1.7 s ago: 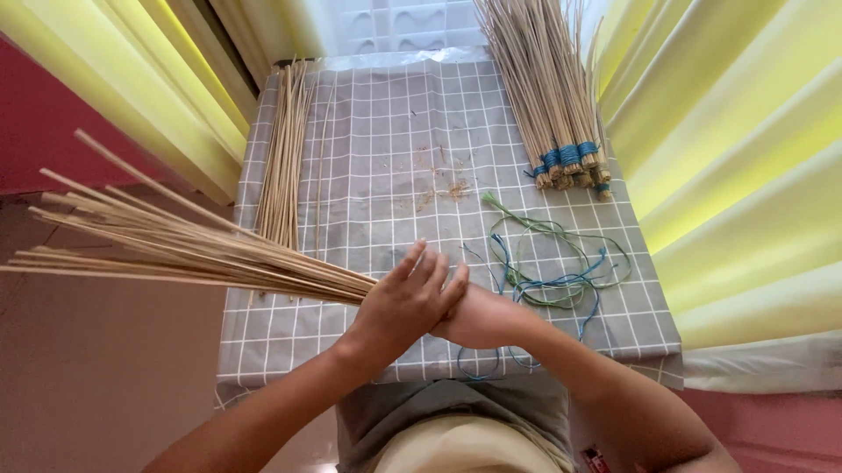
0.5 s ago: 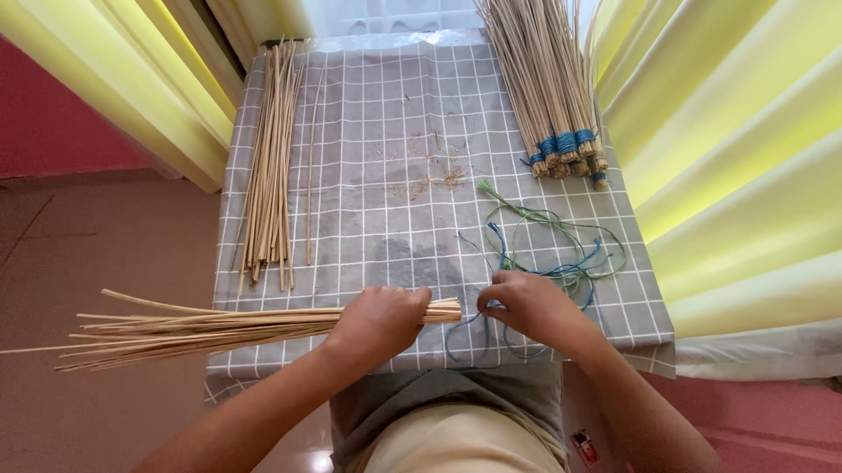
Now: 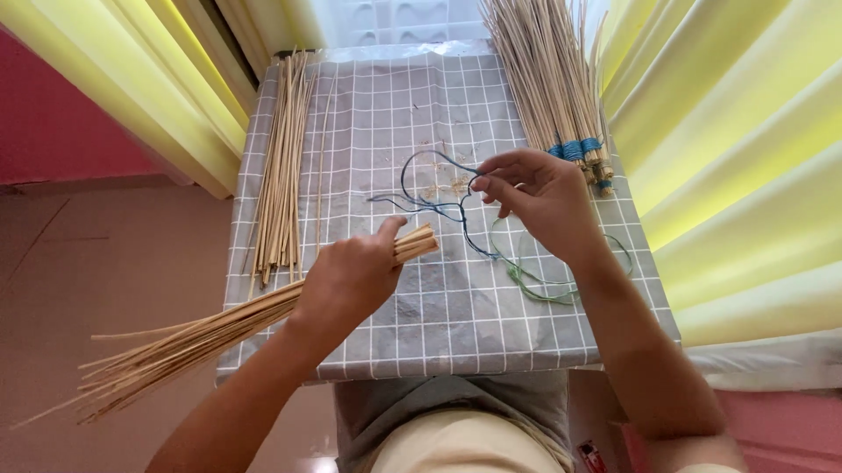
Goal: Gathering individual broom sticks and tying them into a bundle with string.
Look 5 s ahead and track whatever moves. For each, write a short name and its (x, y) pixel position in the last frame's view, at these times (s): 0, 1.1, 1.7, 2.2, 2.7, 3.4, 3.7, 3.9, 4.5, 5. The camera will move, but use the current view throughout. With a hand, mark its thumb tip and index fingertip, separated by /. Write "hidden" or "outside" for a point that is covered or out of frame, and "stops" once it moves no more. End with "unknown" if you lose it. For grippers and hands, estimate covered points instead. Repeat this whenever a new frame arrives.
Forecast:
bundle of broom sticks: (257, 313) (228, 292) (240, 305) (277, 302) (266, 299) (262, 310) (241, 315) (235, 313) (256, 310) (243, 315)
blue string: (447, 200) (468, 176) (467, 232) (497, 218) (489, 220) (492, 224) (497, 224) (511, 228) (519, 238) (491, 213)
left hand: (394, 264)/(399, 226) (353, 234)/(352, 208) (370, 258)/(377, 242) (410, 268)/(416, 257) (392, 269)/(401, 262) (390, 274)/(395, 275) (408, 280)/(387, 259) (435, 310)/(411, 268) (426, 285)/(417, 283) (418, 300)/(415, 303)
right hand: (482, 187)/(479, 168) (555, 152)/(556, 144) (569, 214)/(567, 201) (462, 261)/(452, 250) (474, 257)/(469, 236) (452, 261)/(447, 257) (465, 259)/(458, 255) (449, 285)/(439, 279) (454, 296)/(445, 285) (457, 268)/(456, 270)

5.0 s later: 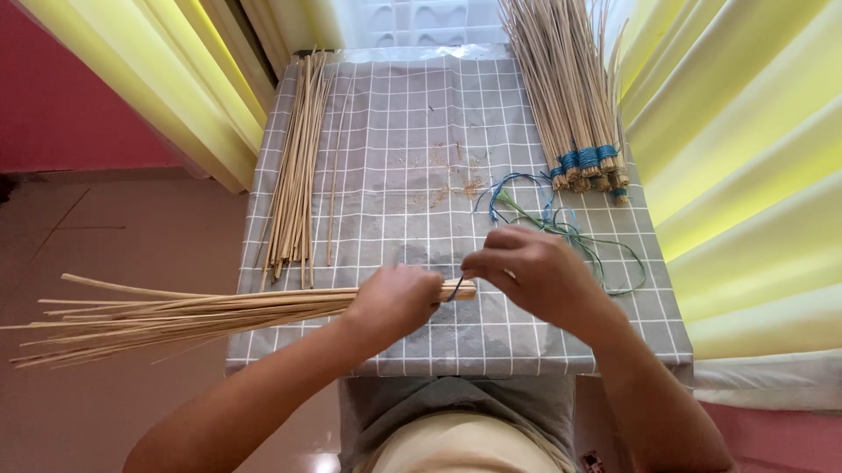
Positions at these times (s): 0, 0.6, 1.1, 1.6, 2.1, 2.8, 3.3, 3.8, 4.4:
bundle of broom sticks: (257, 309) (279, 295) (275, 293) (241, 284) (278, 301) (278, 300) (250, 296) (261, 286) (282, 297)
blue string: (507, 217) (518, 241) (481, 240) (449, 264) (463, 239) (464, 271) (453, 260) (444, 241) (457, 254)
left hand: (429, 302)/(426, 304) (435, 276)/(432, 275) (446, 285)/(442, 290) (413, 242)/(409, 252) (439, 274)/(432, 279) (441, 280)/(434, 284) (423, 265)/(420, 271) (418, 244)/(409, 250) (435, 266)/(425, 268)
right hand: (470, 270)/(469, 272) (462, 281)/(459, 282) (474, 257)/(470, 255) (454, 278)/(453, 274) (461, 253)/(455, 254) (461, 246)/(460, 240) (462, 250)/(454, 250) (450, 253)/(445, 258) (463, 250)/(455, 254)

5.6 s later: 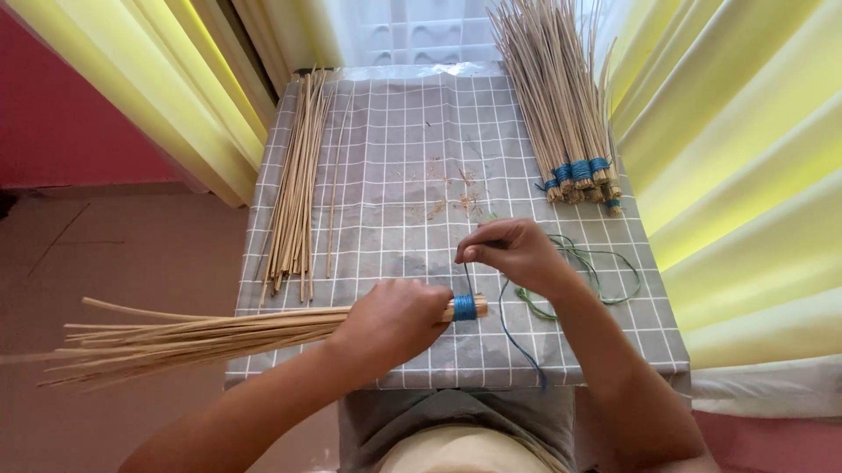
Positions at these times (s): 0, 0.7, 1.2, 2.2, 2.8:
bundle of broom sticks: (274, 330) (276, 324) (245, 316) (277, 328) (275, 317)
blue string: (466, 300) (469, 306) (448, 270) (481, 312) (452, 260)
left hand: (438, 313)/(435, 317) (441, 314)/(431, 319) (420, 280)/(414, 288) (450, 315)/(444, 317) (434, 272)/(418, 285)
right hand: (458, 254)/(455, 251) (465, 278)/(461, 276) (475, 302)/(468, 299) (475, 267)/(471, 262) (469, 322)/(463, 311)

